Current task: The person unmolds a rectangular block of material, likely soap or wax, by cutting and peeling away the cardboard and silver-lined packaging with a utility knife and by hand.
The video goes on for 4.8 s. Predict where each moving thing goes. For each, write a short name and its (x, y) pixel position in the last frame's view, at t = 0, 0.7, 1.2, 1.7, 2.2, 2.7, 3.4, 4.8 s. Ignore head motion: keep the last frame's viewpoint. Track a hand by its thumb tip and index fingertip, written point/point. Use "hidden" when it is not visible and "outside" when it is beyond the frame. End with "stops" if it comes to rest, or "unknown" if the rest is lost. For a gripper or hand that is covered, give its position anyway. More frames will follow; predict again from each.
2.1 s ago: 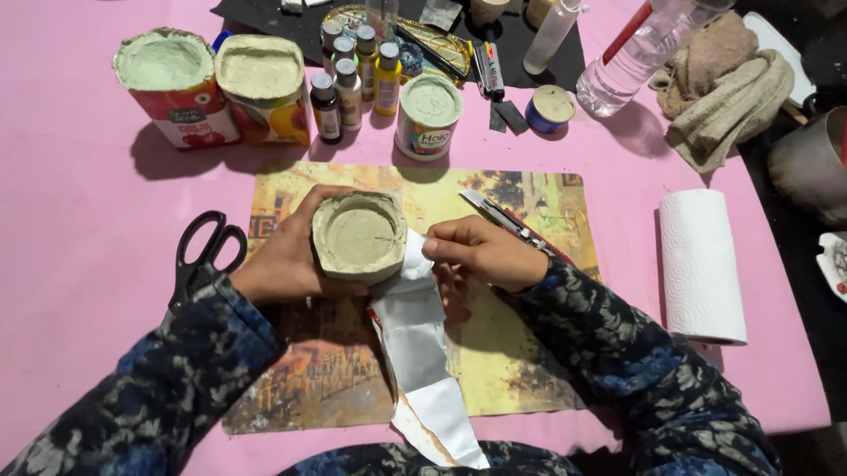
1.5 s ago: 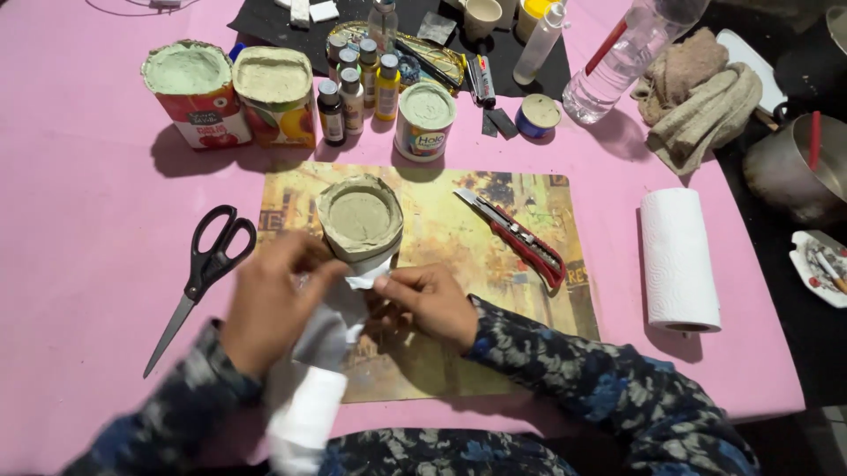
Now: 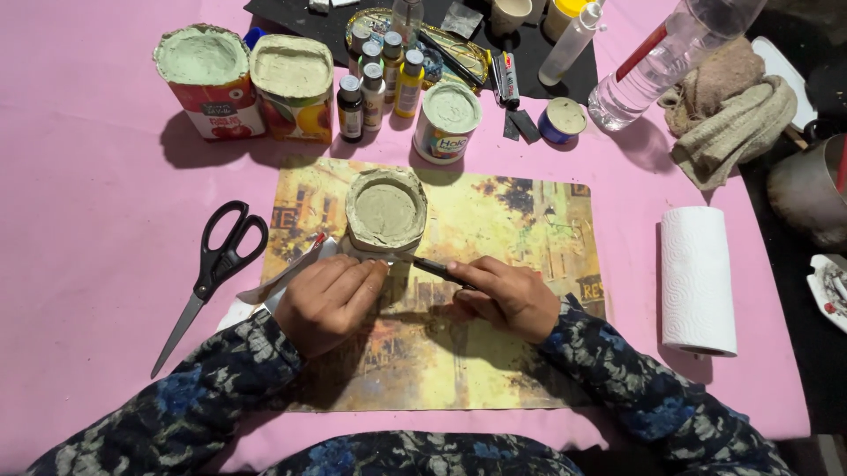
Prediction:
torn silver-lined carton: (294, 275) (296, 275) (296, 275) (294, 274) (298, 272) (297, 271) (298, 265) (305, 260)
red utility knife: (447, 272) (435, 269) (444, 279) (435, 281) (451, 286) (470, 288) (441, 292) (435, 291)
left hand: (368, 285)/(378, 263) (379, 276)/(378, 261) (377, 283)/(379, 267) (388, 272)/(379, 266) (380, 275)/(373, 267) (366, 280)/(375, 257) (379, 270)/(375, 257) (378, 268)/(377, 256)
right hand: (464, 300)/(450, 263) (453, 295)/(432, 263) (464, 307)/(449, 270) (451, 314)/(440, 270) (475, 317)/(460, 277) (490, 310)/(476, 274) (456, 317)/(439, 277) (441, 323)/(431, 276)

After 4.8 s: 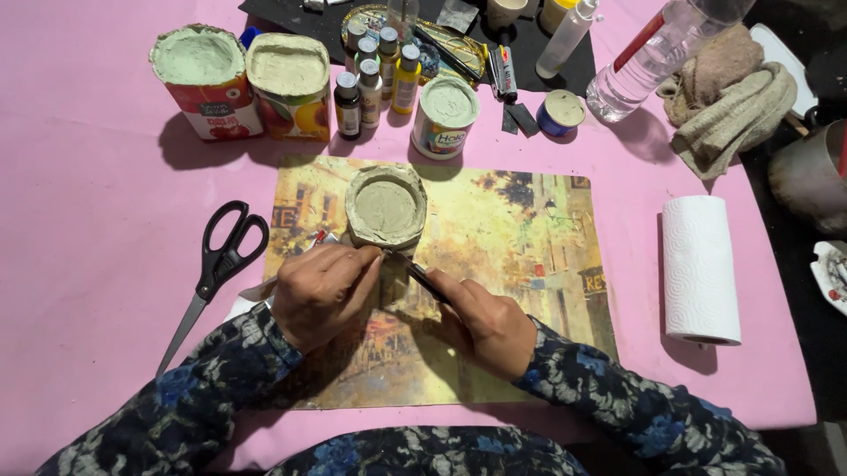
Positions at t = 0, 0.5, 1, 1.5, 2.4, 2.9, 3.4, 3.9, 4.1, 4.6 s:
gray-green molded block: (385, 210) (385, 210) (385, 210) (383, 212) (384, 214) (385, 213) (382, 214) (386, 219) (393, 223) (394, 225)
torn silver-lined carton: (302, 255) (297, 262) (292, 267) (300, 257) (309, 251) (310, 258) (276, 232) (275, 240) (281, 236) (291, 241)
red utility knife: (431, 284) (487, 257) (493, 244) (502, 226) stops
left hand: (375, 262)/(373, 251) (366, 272)/(369, 255) (359, 280)/(370, 254) (362, 281)/(371, 261) (361, 279)/(372, 257) (367, 302)/(370, 292) (334, 310)/(346, 297) (341, 291)/(353, 273) (342, 302)/(354, 285) (330, 327)/(344, 310)
right hand: (439, 318)/(429, 270) (490, 292)/(487, 256) (434, 267)/(459, 188) (391, 265)/(399, 164) (395, 261)/(403, 167) (399, 255)/(405, 165) (396, 257)/(401, 166) (385, 265)/(400, 170) (389, 269)/(401, 175) (401, 276)/(399, 178)

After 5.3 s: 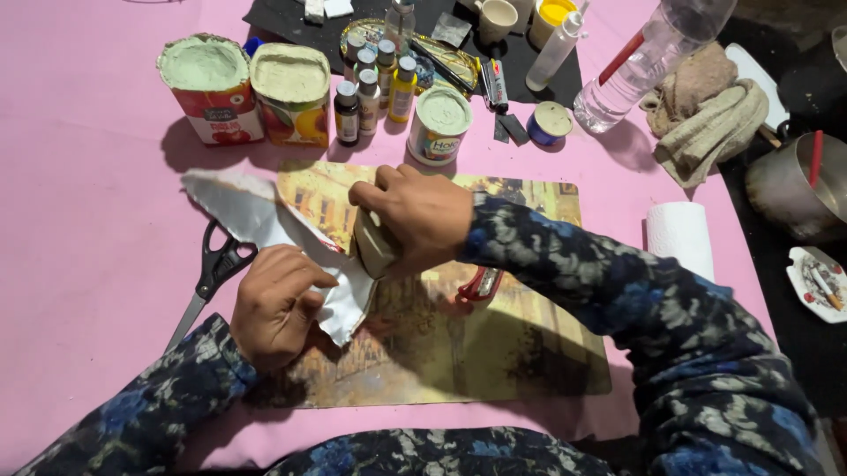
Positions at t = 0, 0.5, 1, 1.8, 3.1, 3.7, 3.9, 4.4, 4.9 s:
gray-green molded block: (377, 242) (423, 274) (431, 293) (441, 274) (445, 290) (436, 302) (437, 291) stops
torn silver-lined carton: (298, 238) (363, 347) (376, 371) (377, 367) (366, 367) (368, 381) (371, 373) (380, 369) (381, 376)
left hand: (324, 296)/(328, 286) (382, 332)/(386, 199) (401, 339)/(450, 248) (427, 329)/(444, 309) (408, 345)/(403, 337) (407, 339)/(430, 244) (406, 340)/(419, 252) (403, 337)/(412, 245) (400, 325)/(401, 240)
right hand: (392, 275)/(357, 196) (462, 318)/(393, 231) (476, 337)/(395, 251) (471, 319)/(424, 231) (480, 336)/(435, 242) (490, 342)/(434, 307) (491, 372)/(435, 275) (467, 348)/(450, 237) (467, 337)/(455, 239)

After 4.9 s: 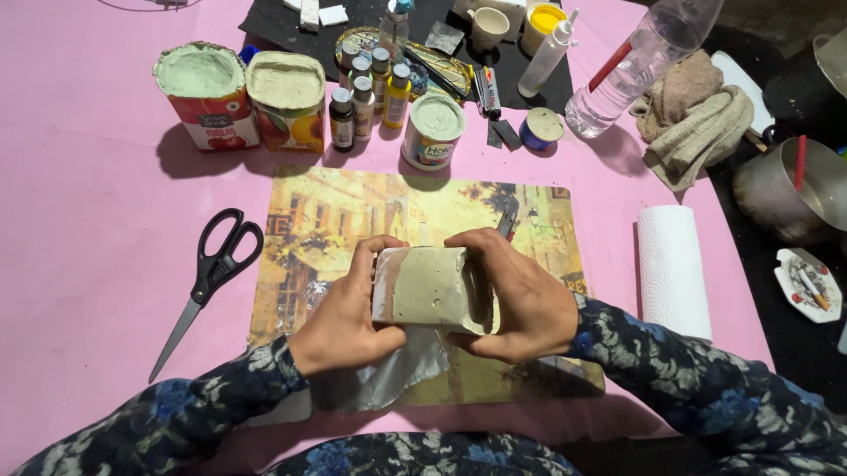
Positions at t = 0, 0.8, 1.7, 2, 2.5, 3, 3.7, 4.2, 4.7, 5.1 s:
gray-green molded block: (434, 288) (436, 285) (433, 283) (441, 281) (435, 303) (430, 306) (427, 303) (427, 289) (423, 298) (426, 291)
left hand: (396, 326)/(396, 241) (376, 250)/(426, 265) (374, 256)/(409, 264) (406, 294)/(401, 246) (396, 298)/(396, 242) (405, 300)/(400, 247) (399, 290)/(400, 251) (376, 279)/(370, 264) (390, 281)/(384, 279) (386, 271)/(385, 279)
right hand: (463, 338)/(450, 240) (457, 330)/(433, 229) (452, 331)/(427, 240) (459, 324)/(444, 236) (459, 332)/(443, 268) (456, 329)/(442, 275) (451, 327)/(433, 270) (453, 323)/(436, 254) (443, 323)/(431, 262) (440, 333)/(434, 254)

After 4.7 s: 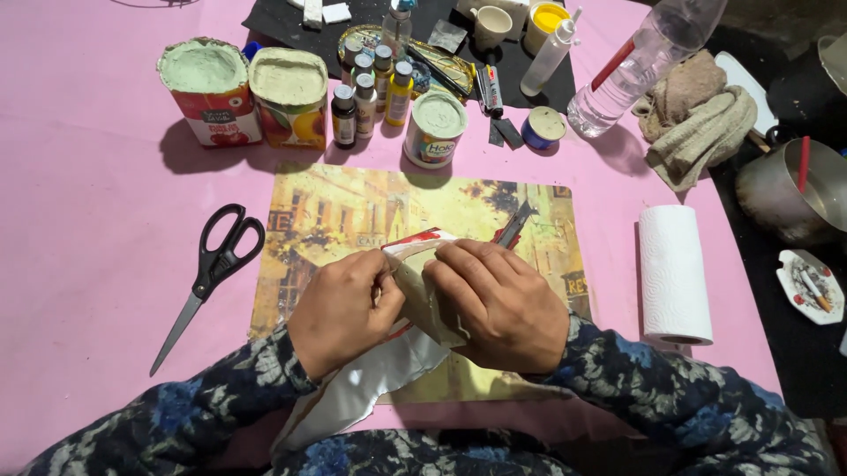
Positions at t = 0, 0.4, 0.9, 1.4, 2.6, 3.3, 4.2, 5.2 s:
gray-green molded block: (425, 296) (428, 290) (431, 290) (430, 289) (436, 277) (439, 277) (445, 269) (450, 275)
torn silver-lined carton: (375, 370) (368, 366) (372, 360) (374, 362) (380, 369) (392, 356) (379, 358) (395, 351)
left hand: (392, 279)/(386, 277) (388, 269)/(387, 277) (385, 266)/(382, 279) (382, 257)/(374, 278) (375, 247)/(397, 250) (391, 264)/(404, 298) (378, 256)/(388, 294) (407, 319)/(401, 311)
right hand: (445, 322)/(433, 260) (441, 331)/(437, 252) (450, 337)/(449, 252) (446, 336)/(447, 251) (444, 325)/(460, 232) (441, 315)/(465, 230) (456, 312)/(475, 224) (455, 321)/(488, 235)

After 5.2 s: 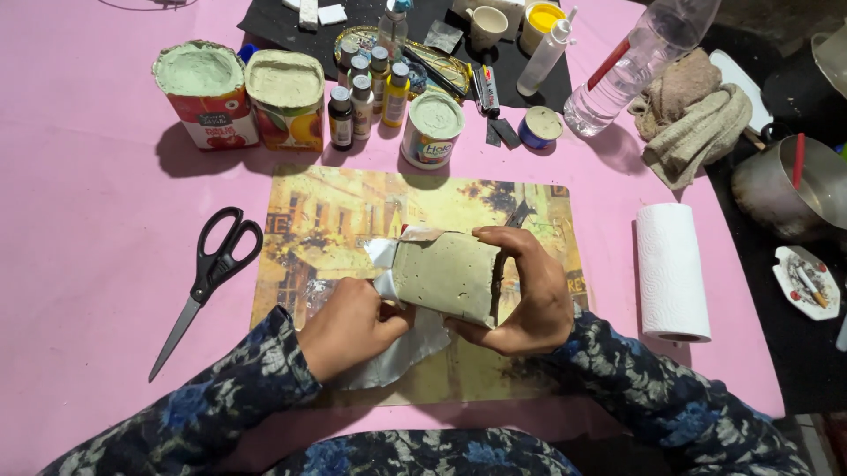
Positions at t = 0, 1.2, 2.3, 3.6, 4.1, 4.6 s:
gray-green molded block: (447, 275) (445, 270) (456, 256) (488, 240) (447, 251) (431, 259)
torn silver-lined carton: (393, 352) (380, 357) (385, 332) (317, 267) (271, 264) (271, 264)
left hand: (405, 319)/(399, 311) (402, 272)/(372, 275) (376, 241)/(379, 280) (332, 258)/(290, 263) (416, 325)/(381, 206) (436, 307)/(412, 225)
right hand: (453, 320)/(485, 235) (439, 304)/(475, 228) (457, 276)/(488, 213) (502, 271)/(501, 181) (487, 291)/(437, 195) (467, 332)/(438, 170)

